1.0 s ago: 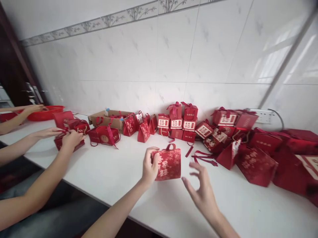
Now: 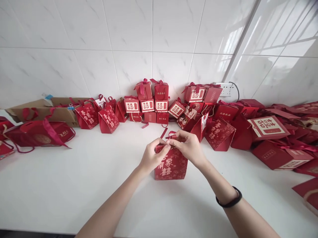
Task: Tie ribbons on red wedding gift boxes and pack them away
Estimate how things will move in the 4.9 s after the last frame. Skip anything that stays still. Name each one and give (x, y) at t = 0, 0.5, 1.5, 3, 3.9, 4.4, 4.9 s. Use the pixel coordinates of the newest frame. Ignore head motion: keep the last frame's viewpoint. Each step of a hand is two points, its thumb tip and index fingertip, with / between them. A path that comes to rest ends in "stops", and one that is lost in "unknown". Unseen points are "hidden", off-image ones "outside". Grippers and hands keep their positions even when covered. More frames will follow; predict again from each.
triangular red floral gift box: (171, 163) (172, 165) (172, 165) (173, 171) (172, 165) (161, 155) (177, 149)
left hand: (170, 146)/(168, 148) (174, 145)/(172, 149) (173, 143)/(172, 149) (174, 153)/(172, 151) (172, 144)/(170, 150) (138, 127)/(151, 134) (158, 137)/(159, 136)
right hand: (165, 140)/(173, 144) (177, 148)/(178, 150) (177, 149)/(179, 153) (176, 150)/(179, 155) (174, 153)/(176, 146) (173, 152)/(164, 156) (176, 154)/(169, 168)

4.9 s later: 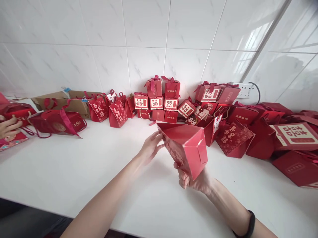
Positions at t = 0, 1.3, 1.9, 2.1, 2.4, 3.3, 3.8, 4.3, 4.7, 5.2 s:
triangular red floral gift box: (185, 148) (173, 148) (173, 140) (167, 141) (168, 147) (176, 171) (177, 171) (176, 170) (164, 151) (164, 150)
left hand: (166, 133)/(167, 133) (145, 123)/(149, 125) (162, 132)/(165, 132) (159, 130)/(159, 131) (160, 133)/(158, 134) (181, 151)/(178, 157) (180, 153)/(180, 148) (179, 153)/(177, 154) (156, 131)/(151, 137) (157, 129)/(156, 129)
right hand: (184, 153)/(175, 167) (187, 148)/(183, 146) (174, 164)/(171, 156) (183, 156)/(192, 138) (184, 150)/(181, 143) (185, 155)/(186, 158) (184, 152)/(186, 156) (185, 151)/(186, 155) (179, 153)/(176, 145) (179, 154)/(180, 144)

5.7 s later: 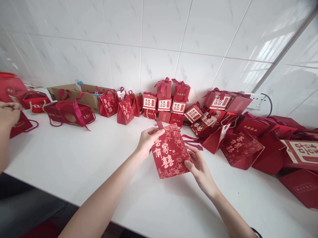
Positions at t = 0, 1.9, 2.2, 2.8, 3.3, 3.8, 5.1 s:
triangular red floral gift box: (170, 152) (193, 145) hidden outside (285, 151) (262, 139) (262, 139)
red gift box with cream label and ribbon bow: (301, 154) (301, 154) (301, 154) (301, 154) (301, 154) (301, 154) (221, 158)
left hand: (166, 130)/(164, 130) (165, 131)/(169, 140) (168, 144)/(168, 143) (169, 151)/(171, 149) (169, 152)/(172, 151) (168, 154)/(172, 150) (172, 149)/(173, 148)
right hand: (185, 157)/(184, 148) (204, 148)/(188, 147) (238, 145)/(275, 143) (252, 171)/(271, 171) (239, 161)/(252, 162) (236, 159)/(254, 160) (247, 156)/(240, 148)

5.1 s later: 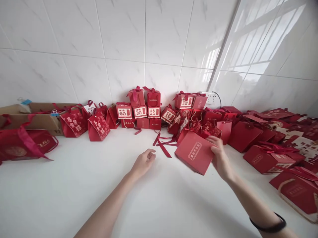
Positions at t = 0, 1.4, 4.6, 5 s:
red gift box with cream label and ribbon bow: (195, 152) (169, 164) stops
left hand: (155, 155)/(156, 154) (165, 154)/(161, 146) (163, 156)/(160, 147) (162, 158)/(161, 147)
right hand: (210, 145)/(206, 139) (185, 143)/(181, 158) (181, 151)/(178, 157) (173, 170)/(172, 146)

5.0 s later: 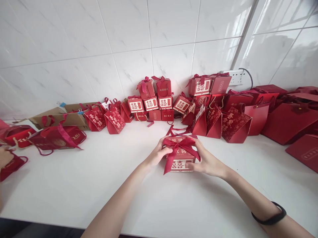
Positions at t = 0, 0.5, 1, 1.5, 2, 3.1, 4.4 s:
red gift box with cream label and ribbon bow: (179, 155) (183, 149) (188, 142) (178, 151) (177, 151) (182, 148) (181, 153)
left hand: (173, 149)/(172, 138) (163, 137)/(169, 132) (171, 144)/(171, 132) (157, 137)/(167, 133) (172, 146)/(166, 133) (167, 147)/(162, 149) (177, 150)/(168, 137)
right hand: (185, 161)/(184, 137) (189, 146)/(188, 134) (199, 134)/(186, 139) (184, 166)/(188, 138) (185, 164)/(187, 138) (190, 160)/(188, 135) (189, 148)/(190, 153)

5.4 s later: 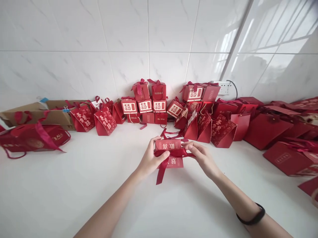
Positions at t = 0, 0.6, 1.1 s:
red gift box with cream label and ribbon bow: (169, 153) (169, 152) (176, 156)
left hand: (169, 151)/(162, 139) (168, 150)/(162, 138) (155, 139)/(159, 135)
right hand: (187, 144)/(185, 151) (187, 145)/(183, 149) (183, 156)/(180, 139)

